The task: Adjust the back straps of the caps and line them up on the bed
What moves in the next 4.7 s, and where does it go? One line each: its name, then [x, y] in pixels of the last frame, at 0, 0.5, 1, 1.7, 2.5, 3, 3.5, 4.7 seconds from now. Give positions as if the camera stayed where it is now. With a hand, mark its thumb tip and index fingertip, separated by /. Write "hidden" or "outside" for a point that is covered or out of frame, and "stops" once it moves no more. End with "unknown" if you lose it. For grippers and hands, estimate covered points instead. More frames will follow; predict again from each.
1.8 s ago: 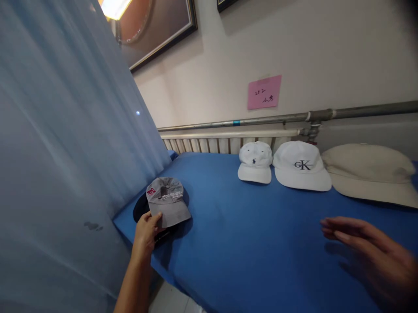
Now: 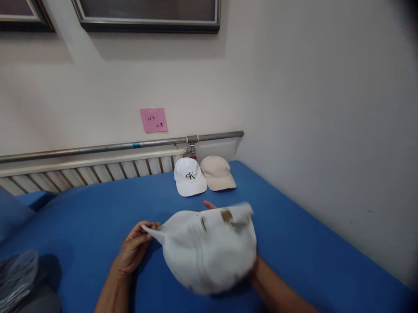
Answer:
white cap with polo logo: [206, 248] [188, 279] [184, 241] [171, 232] [177, 228] [178, 227] [176, 230] [179, 232]
left hand: [154, 230]/[152, 222] [153, 222]/[160, 237] [163, 231]/[166, 227] [164, 246]/[171, 250] [179, 249]/[186, 241] [183, 252]/[190, 241] [182, 251]/[186, 240] [179, 242]/[181, 241]
right hand: [209, 219]/[203, 209] [198, 236]/[194, 218] [195, 217]/[194, 203] [179, 272]/[168, 266] [188, 242]/[183, 241] [191, 243]/[186, 241] [197, 234]/[190, 232] [202, 222]/[196, 218]

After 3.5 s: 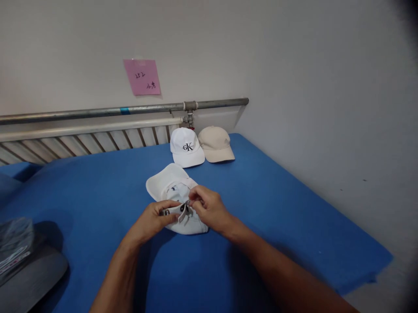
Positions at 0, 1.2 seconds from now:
left hand: [182, 216]/[185, 207] [179, 208]/[181, 208]
right hand: [197, 201]/[189, 200] [201, 191]/[195, 187]

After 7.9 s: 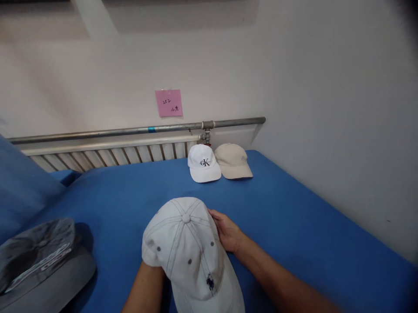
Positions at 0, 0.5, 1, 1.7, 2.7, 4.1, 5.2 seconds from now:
white cap with polo logo: [189, 252] [196, 244] [216, 215] [80, 214] [65, 241] stops
white cap with CK logo: [204, 163] [204, 163] [204, 163] [204, 163] [204, 163] [203, 161] [185, 201]
right hand: [203, 210]/[197, 213] [215, 203]/[213, 203] unknown

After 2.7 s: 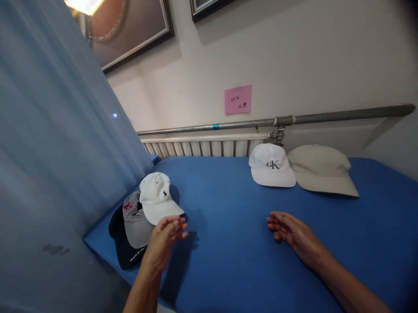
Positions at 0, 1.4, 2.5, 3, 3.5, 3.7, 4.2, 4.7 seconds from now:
white cap with CK logo: [271, 165] [274, 163] [251, 198] [264, 212] [282, 231] [256, 213] [259, 216] [262, 233]
left hand: [179, 220]/[178, 218] [254, 202]/[253, 199] [209, 185]/[216, 186] [245, 225]/[255, 212] [252, 214]/[252, 213] [241, 205]/[240, 203] [250, 219]/[254, 217] [250, 223]/[249, 225]
right hand: [273, 215]/[272, 215] [275, 177]/[278, 180] [303, 218]/[291, 215] unknown

